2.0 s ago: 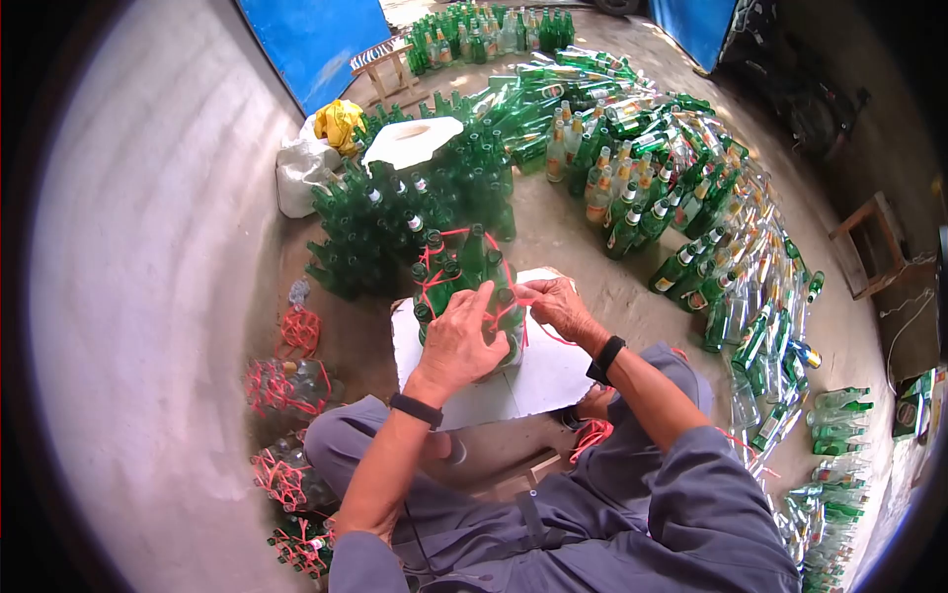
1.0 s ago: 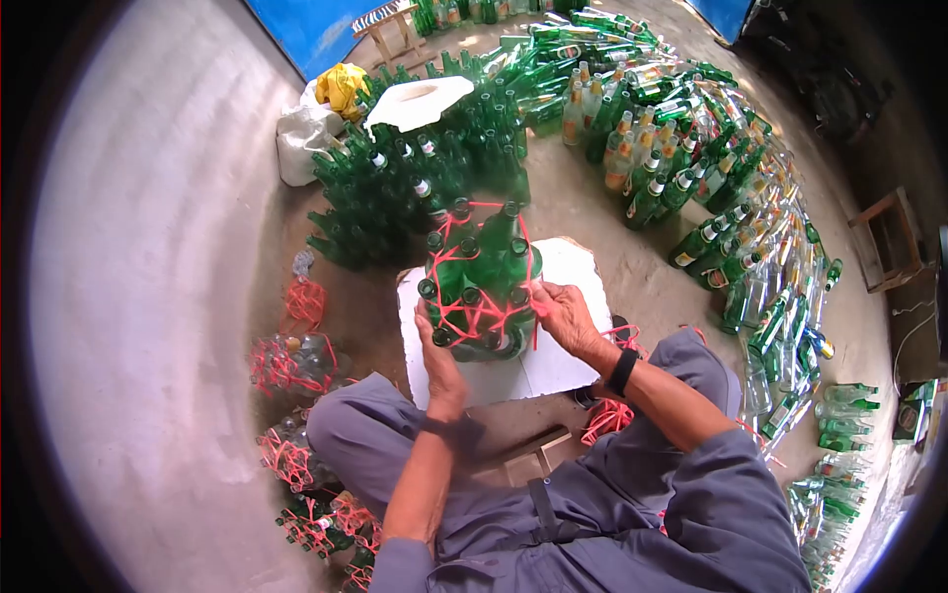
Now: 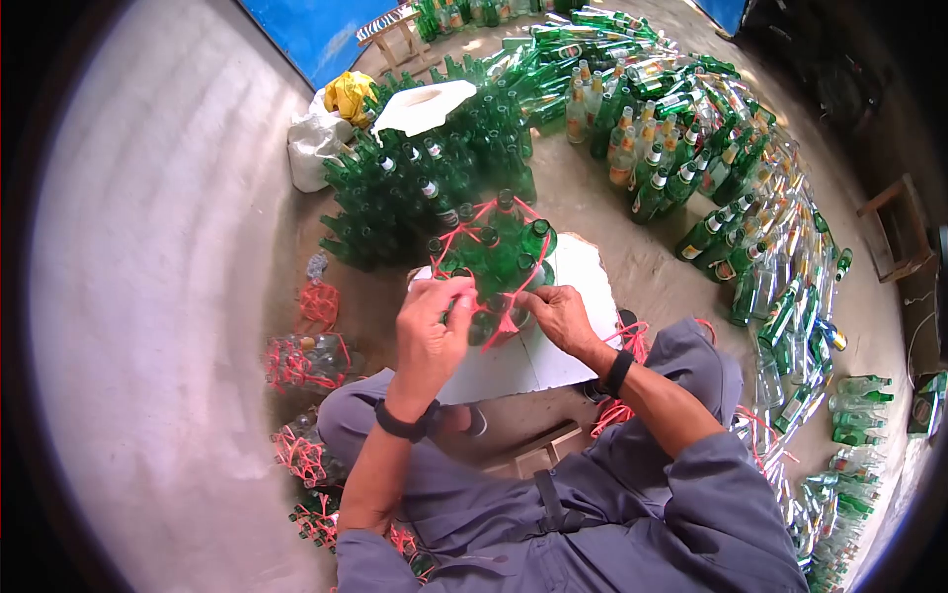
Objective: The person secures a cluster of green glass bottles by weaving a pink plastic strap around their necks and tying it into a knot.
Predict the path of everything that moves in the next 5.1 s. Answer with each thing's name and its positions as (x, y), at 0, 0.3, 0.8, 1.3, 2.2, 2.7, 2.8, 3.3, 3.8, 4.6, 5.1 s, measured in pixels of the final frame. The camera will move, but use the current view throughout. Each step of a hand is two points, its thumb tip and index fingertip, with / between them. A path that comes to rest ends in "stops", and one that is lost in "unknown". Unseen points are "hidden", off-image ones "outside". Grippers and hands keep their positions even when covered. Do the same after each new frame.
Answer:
pink plastic strap: (504, 302) (520, 288) (523, 288) (531, 281) (502, 284) stops
left hand: (455, 296)/(460, 277) (499, 290)/(511, 245) (503, 296)/(515, 247) (530, 292)/(541, 245) (465, 271)/(472, 265) (475, 248)/(480, 243) (475, 247)/(481, 242) (476, 236)/(482, 231) (478, 225)/(485, 224) (483, 216)/(486, 216) (481, 221)/(495, 219)

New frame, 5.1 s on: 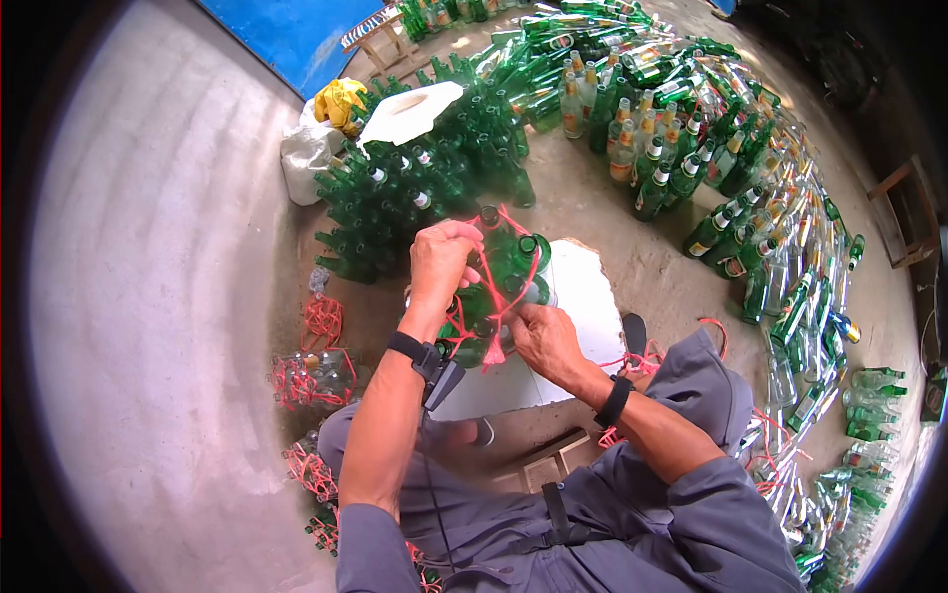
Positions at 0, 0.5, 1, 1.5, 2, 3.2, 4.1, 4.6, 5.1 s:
bundle of green glass bottles: (492, 288) (489, 289) (488, 288) (485, 289) (481, 287) (480, 300) (476, 299) stops
pink plastic strap: (498, 308) (498, 310) (500, 311) (502, 309) (514, 305) (525, 328) (545, 343) (524, 317) (510, 270)
left hand: (465, 244)/(480, 239) (465, 244)/(483, 251) (484, 268)/(482, 253) (477, 280)/(471, 244) (512, 329)/(486, 268) (513, 335)/(514, 312) (508, 331)/(514, 324) (507, 326)/(504, 295) (506, 324)/(498, 280)
right hand: (505, 312)/(517, 329) (516, 311)/(524, 327) (521, 312)/(529, 329) (518, 311)/(529, 332) (530, 325)/(530, 328) (547, 355)/(547, 360) (604, 349)/(607, 319) (541, 329)/(545, 327) (519, 265)/(531, 270)

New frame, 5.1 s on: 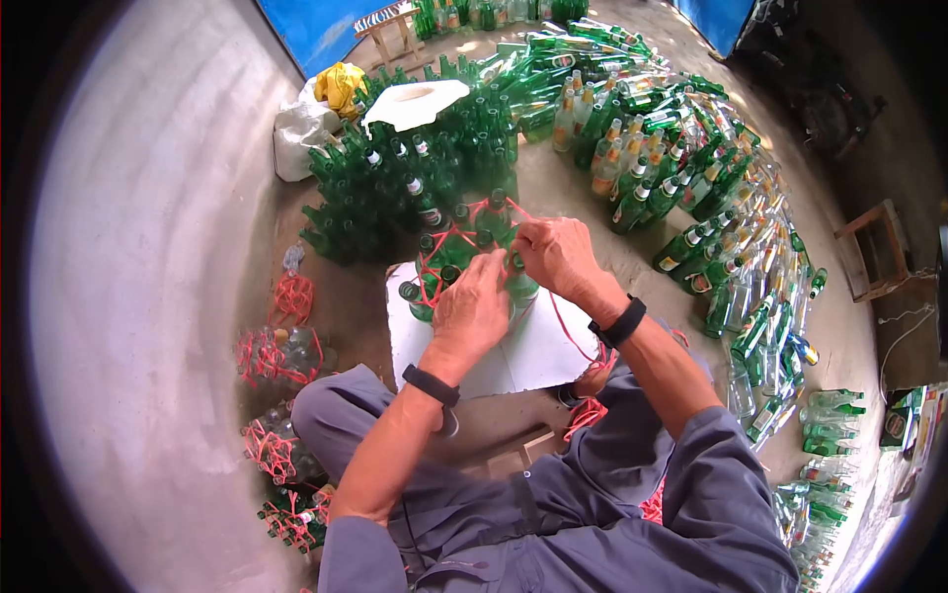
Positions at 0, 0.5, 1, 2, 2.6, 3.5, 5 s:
bundle of green glass bottles: (472, 264) (477, 261) (479, 261) (469, 291) (473, 285) (478, 283) (482, 285)
pink plastic strap: (512, 246) (534, 258) (527, 264) (487, 323) (503, 319) (510, 309) (495, 311)
left hand: (502, 296)/(500, 254) (506, 295)/(506, 260) (506, 304)/(507, 267) (407, 294)/(403, 258) (491, 323)/(499, 306) (496, 316)/(518, 278) (463, 306)/(473, 296)
right hand: (521, 242)/(531, 248) (533, 252)/(539, 258) (531, 261)/(524, 260) (501, 331)/(504, 339) (511, 313)/(504, 334) (497, 313)/(506, 337) (510, 326)/(516, 343)

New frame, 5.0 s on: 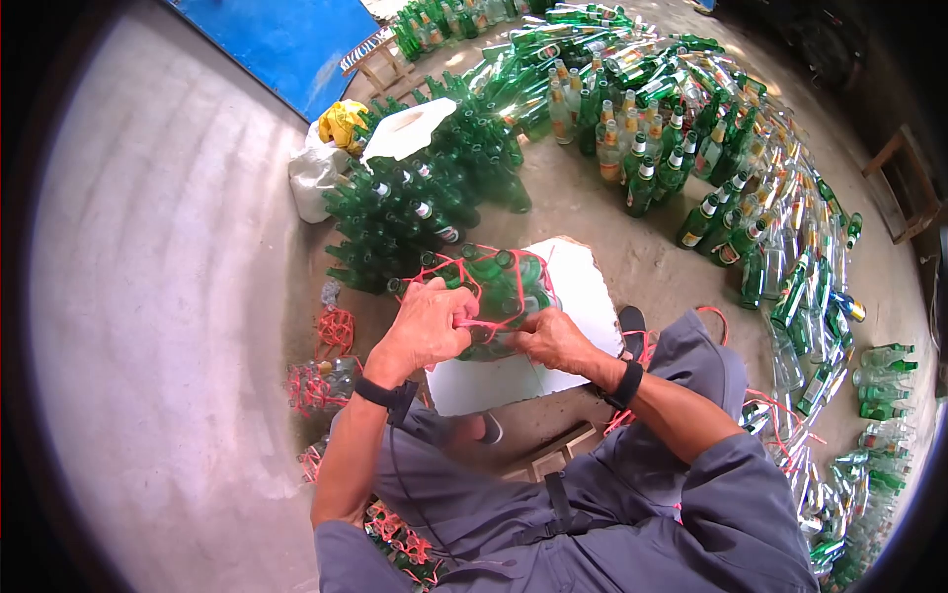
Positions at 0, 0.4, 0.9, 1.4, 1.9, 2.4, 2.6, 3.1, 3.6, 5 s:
pink plastic strap: (490, 325) (481, 315) (483, 312) (486, 313) (514, 318) (531, 320) (534, 323) (529, 335) (518, 328) (520, 279)
left hand: (457, 326)/(465, 314) (447, 300)/(449, 300) (458, 275)/(457, 271) (463, 268)/(461, 267) (503, 319)/(483, 280) (500, 334)/(496, 288) (498, 333)/(497, 297) (495, 331)/(484, 294) (499, 334)/(485, 287) (495, 319)/(494, 287)
right hand: (508, 337)/(520, 351) (506, 331)/(519, 341) (507, 329)/(518, 347) (516, 327)/(524, 350) (537, 326)/(549, 349) (561, 325)/(574, 348) (558, 329)/(575, 353) (553, 357)/(574, 364) (552, 342)/(576, 344) (525, 282)/(530, 292)

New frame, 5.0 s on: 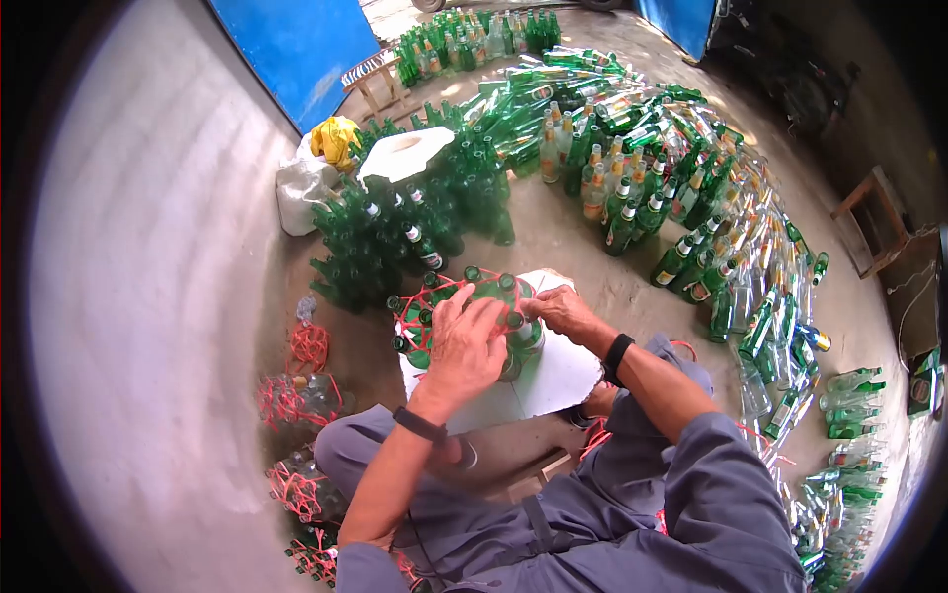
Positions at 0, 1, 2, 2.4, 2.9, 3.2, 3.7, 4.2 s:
pink plastic strap: (517, 302) (509, 310) (487, 307) (490, 308) (519, 308) (520, 309) (524, 294) (529, 300)
left hand: (497, 337)/(499, 306) (495, 312)/(491, 311) (459, 306)/(452, 308) (458, 305)/(455, 305) (528, 331)/(505, 306) (529, 326)/(505, 307) (525, 328)/(502, 301) (522, 329)/(505, 307)
right hand: (522, 305)/(525, 316) (510, 304)/(526, 315) (518, 309)/(534, 314) (529, 302)/(540, 307) (533, 307)/(541, 308) (533, 308)/(546, 308) (540, 281)/(555, 282) (539, 295)/(554, 295)

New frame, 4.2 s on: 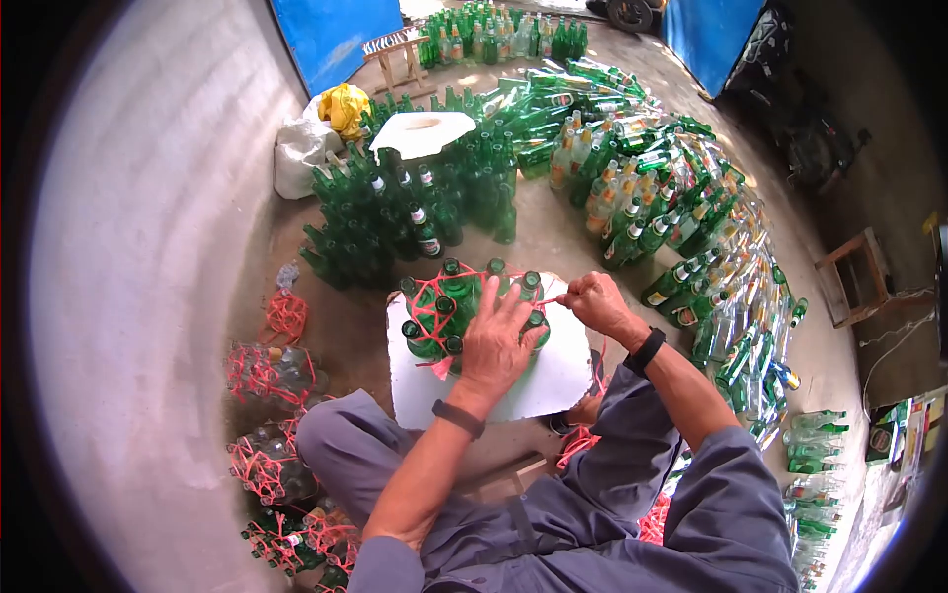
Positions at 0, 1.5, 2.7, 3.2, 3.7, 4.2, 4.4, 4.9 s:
bundle of green glass bottles: (474, 316) (477, 313) (479, 309) (491, 306) (499, 302) stops
pink plastic strap: (545, 301) (517, 276) (489, 312) (494, 325) (521, 334) stops
left hand: (543, 329)/(529, 304) (528, 340)/(531, 305) (436, 318)/(439, 307) (429, 307)/(426, 295) (517, 355)/(514, 334) (519, 355)/(519, 334) (523, 353)/(521, 329) (518, 345)/(518, 313)
right hand: (557, 298)/(570, 300) (522, 266)/(523, 278) (540, 290)/(540, 308) (523, 346)/(528, 355) (535, 338)/(549, 344) (521, 340)/(523, 348) (523, 340)/(525, 347) (522, 336)/(526, 362)

